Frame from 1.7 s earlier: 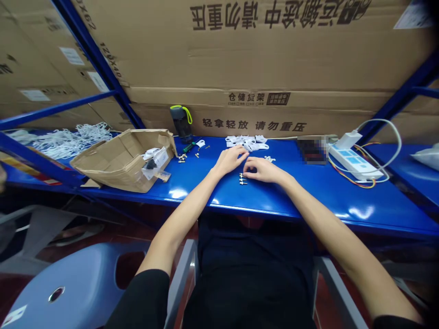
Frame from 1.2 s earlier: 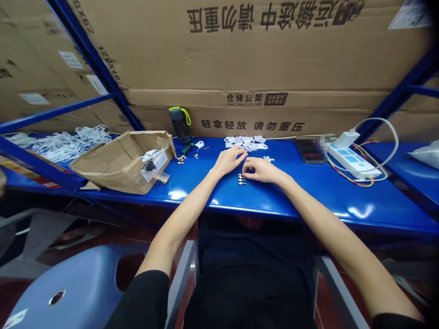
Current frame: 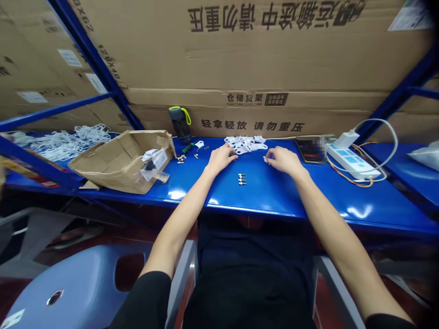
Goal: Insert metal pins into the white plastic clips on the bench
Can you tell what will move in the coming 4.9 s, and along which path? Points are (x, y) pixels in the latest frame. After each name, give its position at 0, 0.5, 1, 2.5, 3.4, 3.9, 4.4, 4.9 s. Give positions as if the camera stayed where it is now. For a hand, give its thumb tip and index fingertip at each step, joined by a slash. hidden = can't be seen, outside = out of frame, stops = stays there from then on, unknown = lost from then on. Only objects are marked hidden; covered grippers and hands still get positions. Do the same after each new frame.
small metal pin: hidden (231, 159) (234, 158) (246, 155) (243, 159) stops
small white plastic clip: hidden (268, 161) (264, 159) (251, 162) stops
left hand: (237, 156)/(235, 155) (230, 161)/(230, 160) (231, 158)/(231, 159) (248, 155)/(246, 155) (232, 165)/(233, 165) (229, 185)/(230, 175) (229, 185)/(230, 175) (233, 181)/(235, 172)
right hand: (269, 159)/(267, 159) (272, 165)/(269, 164) (267, 162)/(265, 164) (250, 157)/(248, 158) (261, 171)/(256, 165) (264, 190)/(263, 176) stops

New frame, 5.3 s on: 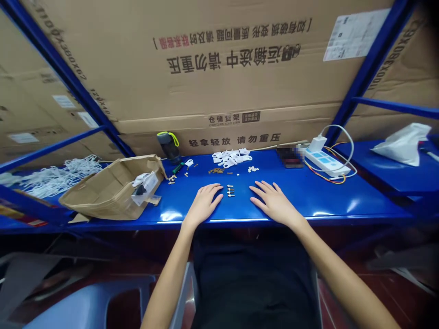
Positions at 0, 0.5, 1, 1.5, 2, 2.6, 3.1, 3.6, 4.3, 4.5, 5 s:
left hand: (222, 195)/(224, 189) (224, 164)/(224, 165) (228, 171)/(228, 173) (233, 174)/(231, 175) (232, 172)/(232, 173) (224, 168)/(224, 169) (225, 169)/(226, 170) (228, 170)/(228, 171) (231, 174)/(232, 176) stops
right hand: (251, 199)/(248, 188) (240, 170)/(238, 170) (235, 175)/(233, 172) (234, 174)/(235, 175) (234, 173)/(235, 175) (238, 175)/(239, 175) (237, 175)/(237, 175) stops

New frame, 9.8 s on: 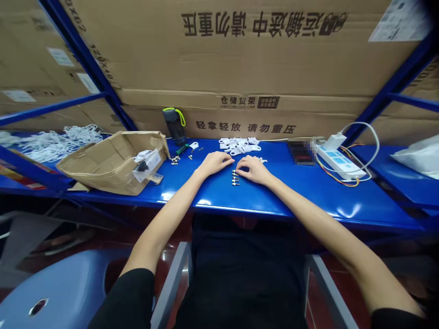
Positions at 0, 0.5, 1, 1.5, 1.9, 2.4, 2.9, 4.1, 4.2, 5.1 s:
small metal pin: hidden hidden (230, 160) (233, 162) (233, 161) (234, 161) (234, 160) (241, 157) stops
small white plastic clip: hidden hidden (257, 161) (257, 161) (257, 161) (256, 160) (256, 161) (246, 156) stops
left hand: (233, 160)/(231, 163) (227, 158)/(225, 158) (227, 160)/(229, 160) (230, 161)/(232, 162) (232, 160)/(232, 162) (234, 161)/(235, 162) (233, 160)/(234, 162) (239, 158)/(239, 159) stops
right hand: (235, 171)/(236, 172) (250, 156)/(248, 159) (260, 162)/(258, 161) (259, 162)/(257, 162) (258, 162)/(257, 162) (259, 161)/(257, 161) (259, 162)/(257, 161) (245, 157)/(246, 156) stops

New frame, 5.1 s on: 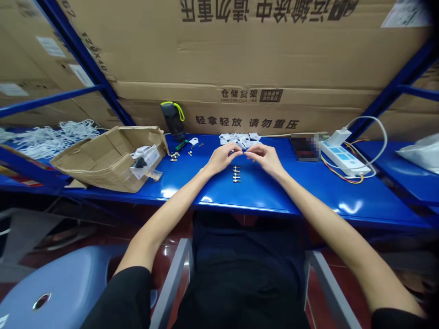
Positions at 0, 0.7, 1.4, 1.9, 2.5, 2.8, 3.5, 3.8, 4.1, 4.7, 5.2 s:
small metal pin: (243, 153) (242, 153) (243, 153) (242, 153) (242, 156) (241, 158) (238, 164) stops
small white plastic clip: (246, 153) (244, 153) (245, 153) (244, 153) (243, 156) (242, 158) (237, 164) stops
left hand: (243, 152)/(241, 154) (242, 152)/(241, 154) (243, 154)/(242, 153) (243, 154)/(242, 154) (243, 156)/(242, 157) (241, 158)/(240, 159) (236, 159)/(234, 161) (236, 160)/(231, 163) (236, 169)/(233, 170) stops
right hand: (245, 154)/(246, 153) (244, 156)/(245, 154) (244, 154)/(245, 153) (245, 154)/(247, 155) (244, 155)/(244, 157) (242, 156)/(242, 159) (240, 163)/(240, 165) (241, 164)/(240, 165) (238, 169)/(237, 170) stops

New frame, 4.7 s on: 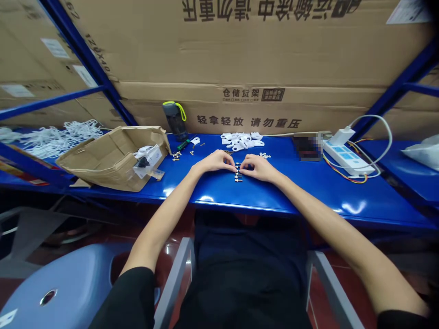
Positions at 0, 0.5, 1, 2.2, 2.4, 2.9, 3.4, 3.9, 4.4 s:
left hand: (238, 171)/(235, 170) (238, 172)/(236, 170) (238, 171)/(237, 171) (238, 170)/(236, 170) (238, 167)/(235, 168) (236, 162)/(235, 162) (236, 165)/(236, 165) stops
right hand: (240, 171)/(240, 172) (240, 171)/(241, 172) (240, 174)/(240, 175) (241, 174)/(241, 175) (241, 174)/(241, 174) (246, 162)/(243, 162) (242, 164)/(242, 165) (243, 165)/(242, 166) (241, 167)/(239, 169)

